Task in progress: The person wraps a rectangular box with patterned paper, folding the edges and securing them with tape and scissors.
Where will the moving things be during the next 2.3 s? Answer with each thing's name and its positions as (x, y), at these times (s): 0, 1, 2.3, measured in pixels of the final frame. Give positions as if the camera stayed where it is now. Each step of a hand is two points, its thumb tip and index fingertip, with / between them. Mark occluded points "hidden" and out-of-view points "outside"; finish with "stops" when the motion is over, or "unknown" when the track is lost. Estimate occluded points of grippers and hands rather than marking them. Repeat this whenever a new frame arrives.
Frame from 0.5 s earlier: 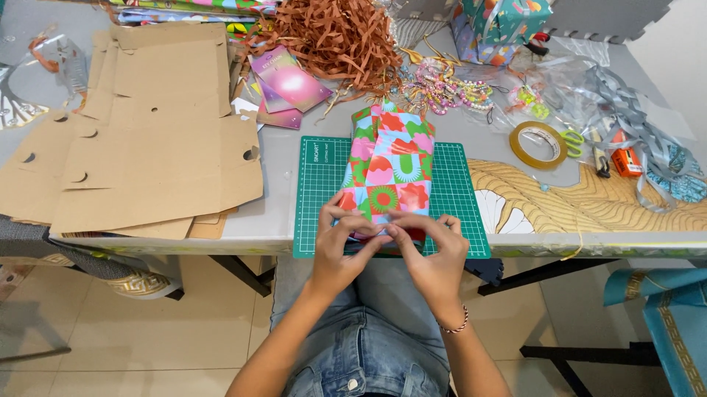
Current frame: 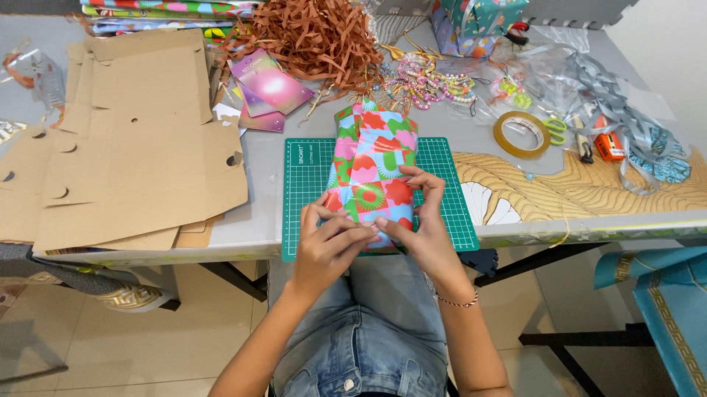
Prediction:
box wrapped in red, green and pink patterned paper: (372, 174) (371, 178) (337, 162)
roll of yellowish clear tape: (521, 135) (521, 135) (404, 305)
left hand: (378, 233)/(376, 233) (383, 239)/(374, 230) (340, 236)/(342, 203)
right hand: (374, 215)/(410, 185) (526, 174)/(531, 156) (412, 325)/(415, 328)

